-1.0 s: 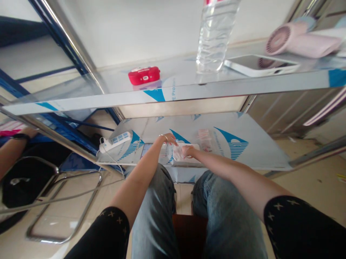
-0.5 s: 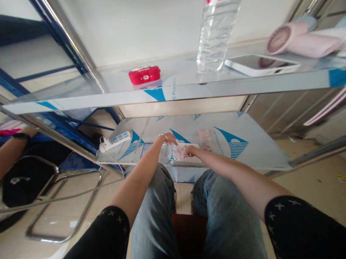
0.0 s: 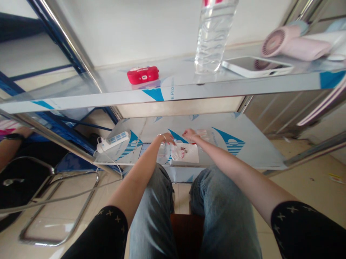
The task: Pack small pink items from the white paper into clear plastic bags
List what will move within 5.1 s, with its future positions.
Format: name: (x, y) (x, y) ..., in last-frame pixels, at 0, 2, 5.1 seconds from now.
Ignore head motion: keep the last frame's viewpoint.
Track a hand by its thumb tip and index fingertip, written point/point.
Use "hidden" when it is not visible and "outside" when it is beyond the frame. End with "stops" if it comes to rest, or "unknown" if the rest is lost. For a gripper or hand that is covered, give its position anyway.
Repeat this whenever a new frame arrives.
left hand: (177, 148)/(174, 142) (176, 147)/(173, 141) (173, 139)/(175, 137)
right hand: (182, 134)/(182, 135) (180, 135)/(180, 136) (177, 140)/(178, 142)

